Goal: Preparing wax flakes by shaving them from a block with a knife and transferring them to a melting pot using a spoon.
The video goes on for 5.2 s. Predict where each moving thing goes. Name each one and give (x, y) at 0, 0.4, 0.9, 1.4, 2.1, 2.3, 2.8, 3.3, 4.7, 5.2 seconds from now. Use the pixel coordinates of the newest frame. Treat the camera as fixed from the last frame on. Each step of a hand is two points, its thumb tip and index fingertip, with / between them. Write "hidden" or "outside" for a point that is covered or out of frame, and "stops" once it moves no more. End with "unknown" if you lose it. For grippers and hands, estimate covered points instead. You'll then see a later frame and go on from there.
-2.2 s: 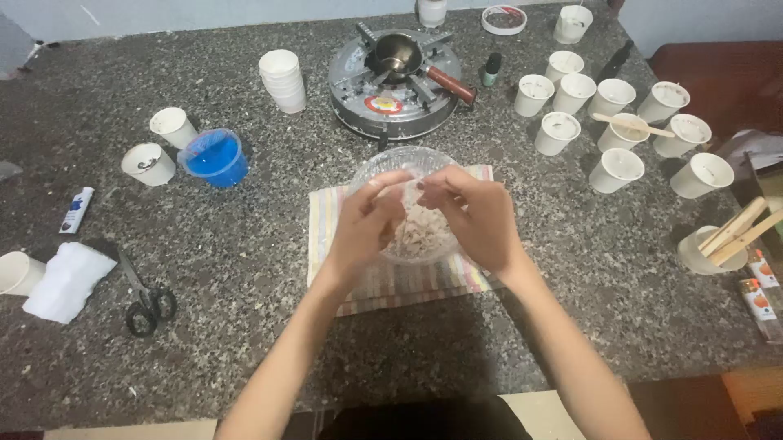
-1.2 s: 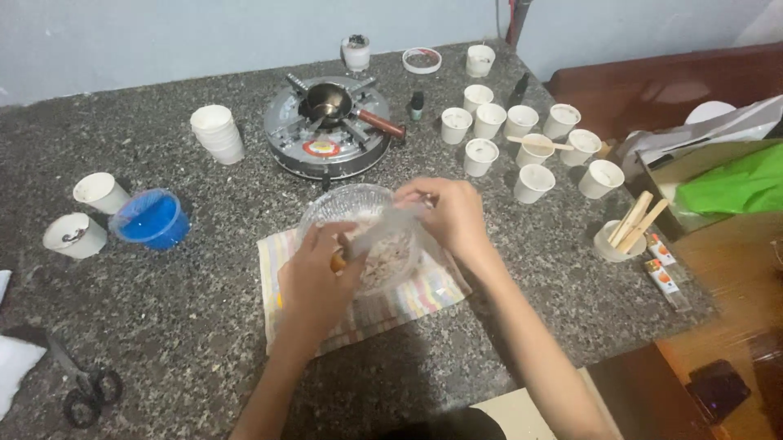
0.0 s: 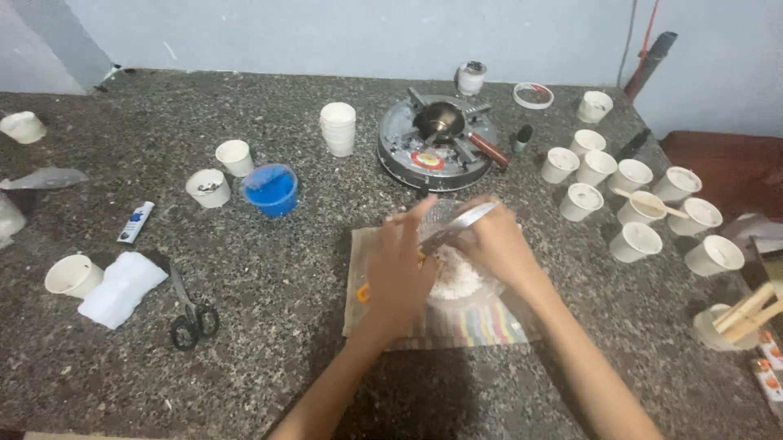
yellow-handled knife: (427, 247) (426, 242) (424, 245) (420, 242) (443, 263) (431, 263) (423, 267) (403, 259) (380, 260) (330, 275)
left hand: (431, 257)/(428, 198) (423, 257)/(431, 243) (425, 249)/(423, 228) (440, 250)/(436, 232) (435, 259)/(479, 200) (426, 272)/(410, 250) (426, 289)/(408, 257) (375, 273)/(367, 286) (345, 272)/(331, 259) (290, 296)/(306, 274)
right hand: (444, 245)/(449, 228) (470, 228)/(474, 223) (479, 221)/(481, 218) (478, 226)/(479, 225) (484, 223)/(485, 222) (483, 225)/(488, 224) (483, 227)/(486, 228) (471, 229)/(474, 232) stops

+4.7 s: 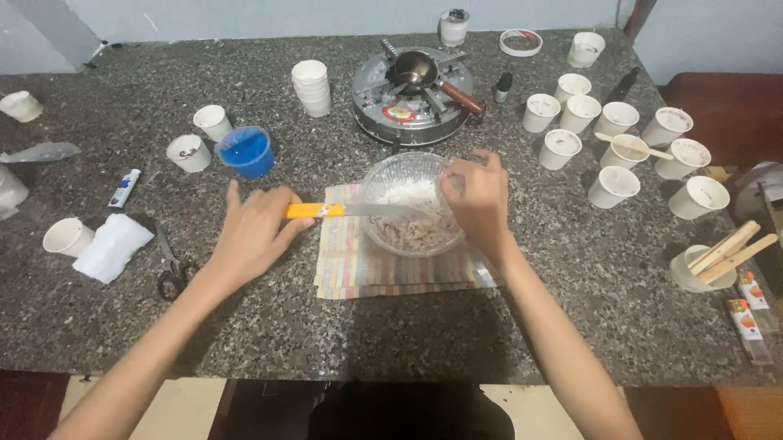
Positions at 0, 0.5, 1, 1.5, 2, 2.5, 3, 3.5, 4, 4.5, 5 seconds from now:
yellow-handled knife: (344, 210) (293, 224) (290, 259) (296, 267) stops
left hand: (310, 222)/(297, 211) (254, 245)/(271, 224) (238, 263)/(257, 270) (356, 201)/(367, 185) (425, 174)/(426, 174) (426, 179)/(419, 177) (425, 171)/(416, 172) (443, 151)/(439, 150) (417, 145)/(406, 149) (423, 181)/(412, 183) (426, 193)/(414, 196)
right hand: (444, 175)/(449, 177) (440, 176)/(446, 178) (442, 170)/(447, 163) (432, 176)/(432, 170) (433, 162)/(434, 153) (441, 165)/(446, 157) (474, 157)/(485, 137) (663, 174)/(691, 147) (610, 168)/(632, 143) (595, 174)/(615, 151) (429, 195)/(433, 182)

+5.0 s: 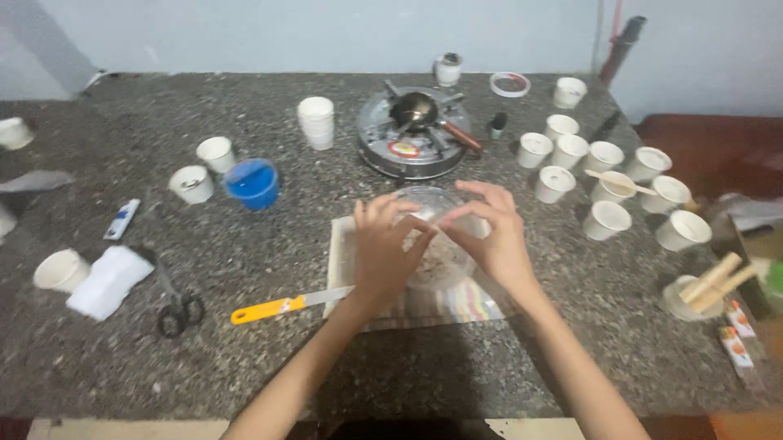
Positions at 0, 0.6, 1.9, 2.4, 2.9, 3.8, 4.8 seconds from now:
small wax stub with wick: (437, 230) (427, 223) (436, 222) (437, 213) (441, 222) hidden hidden
clear plastic bag: outside outside outside (12, 150) (85, 102) (447, 251) (442, 248)
stack of white paper cups: outside outside outside outside (53, 106) (441, 258) (437, 251)
left hand: (437, 229)/(425, 232) (431, 236)/(422, 221) outside unknown
right hand: (442, 231)/(446, 219) (432, 221)/(436, 216) (446, 218)/(447, 215) (444, 218)/(446, 214) (446, 226)/(449, 224) (436, 254)/(448, 212) (445, 256)/(476, 202)

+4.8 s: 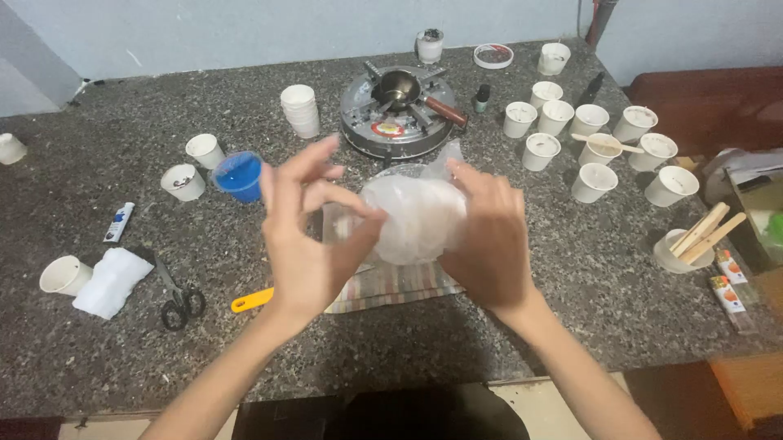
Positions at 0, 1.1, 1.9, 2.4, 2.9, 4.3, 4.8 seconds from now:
clear plastic bag: (416, 214) (408, 220) (403, 232) (379, 223) (365, 234) (418, 310) (773, 373)
stack of white paper cups: (416, 220) (401, 225) (390, 233) (351, 215) (324, 219) (286, 251) (511, 240)
left hand: (385, 211)/(331, 149) (376, 250)/(373, 163) (402, 253)/(385, 163) (338, 226)/(282, 126) (296, 222)/(237, 129) (266, 300)/(165, 227) (515, 257)/(555, 213)
right hand: (427, 226)/(451, 169) (393, 253)/(419, 187) (412, 227)/(414, 199) (453, 240)/(432, 197) (439, 258)/(414, 224) (466, 269)/(486, 232) (781, 302)/(751, 272)

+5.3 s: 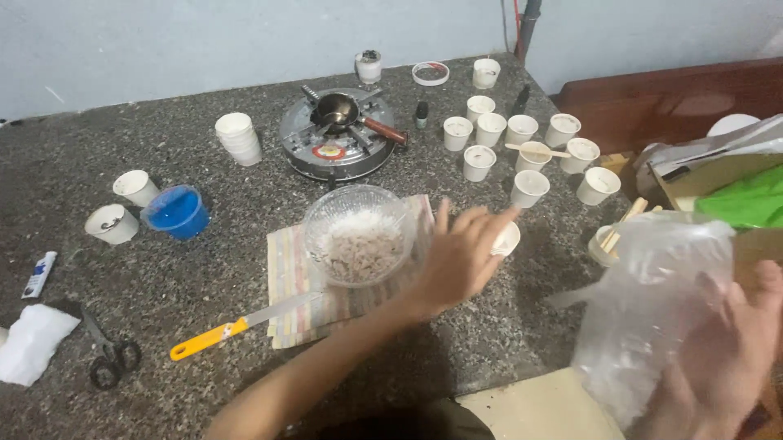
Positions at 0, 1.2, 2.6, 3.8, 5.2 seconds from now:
stack of white paper cups: (499, 240) (495, 243) (509, 225) (410, 148) hidden
single white paper cup: hidden hidden (531, 252) (516, 227) (516, 227)
left hand: (507, 250)/(519, 205) outside (522, 252)/(516, 178) (371, 173)/(368, 63) (150, 241)/(116, 194)
right hand: (721, 289)/(764, 265) (479, 274)/(544, 222) (510, 258)/(582, 227) (401, 154)/(453, 100) (396, 233)/(401, 230)

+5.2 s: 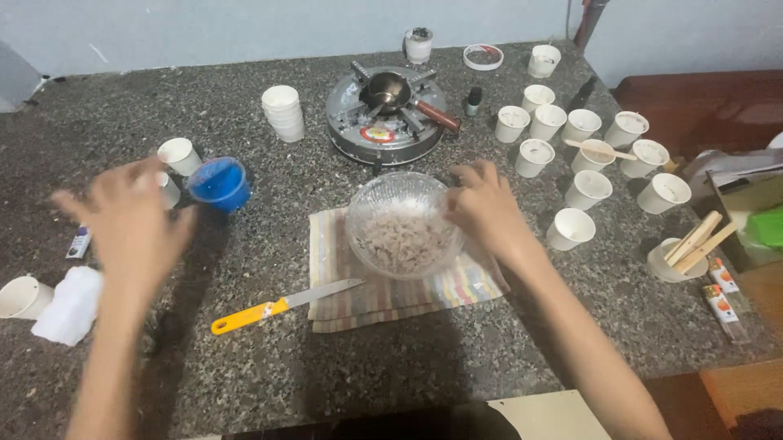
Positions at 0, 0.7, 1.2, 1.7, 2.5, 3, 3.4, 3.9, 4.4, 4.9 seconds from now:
yellow-handled knife: (288, 303) (288, 303) (288, 303) (288, 303) (288, 303) (288, 303) (288, 303) (287, 304) (298, 300) (295, 244)
small wax stub with wick: hidden (548, 201) (572, 225) hidden hidden hidden hidden hidden hidden hidden
left hand: (193, 212)/(163, 162) (453, 257)/(469, 231) (463, 253)/(477, 240) (455, 251)/(477, 221) (426, 218)/(445, 185) (408, 192)/(425, 154) (393, 209)/(381, 139) (277, 312)/(274, 259) (269, 330)/(281, 281) (278, 272)/(270, 227)
right hand: (444, 225)/(448, 223) (563, 188)/(574, 188) (578, 215)/(584, 215) (573, 218)/(579, 219) (578, 204)/(590, 199) (434, 238)/(454, 171) (472, 166)/(414, 177) (480, 195)/(468, 164) (446, 225)/(471, 156) (519, 158)/(445, 150)

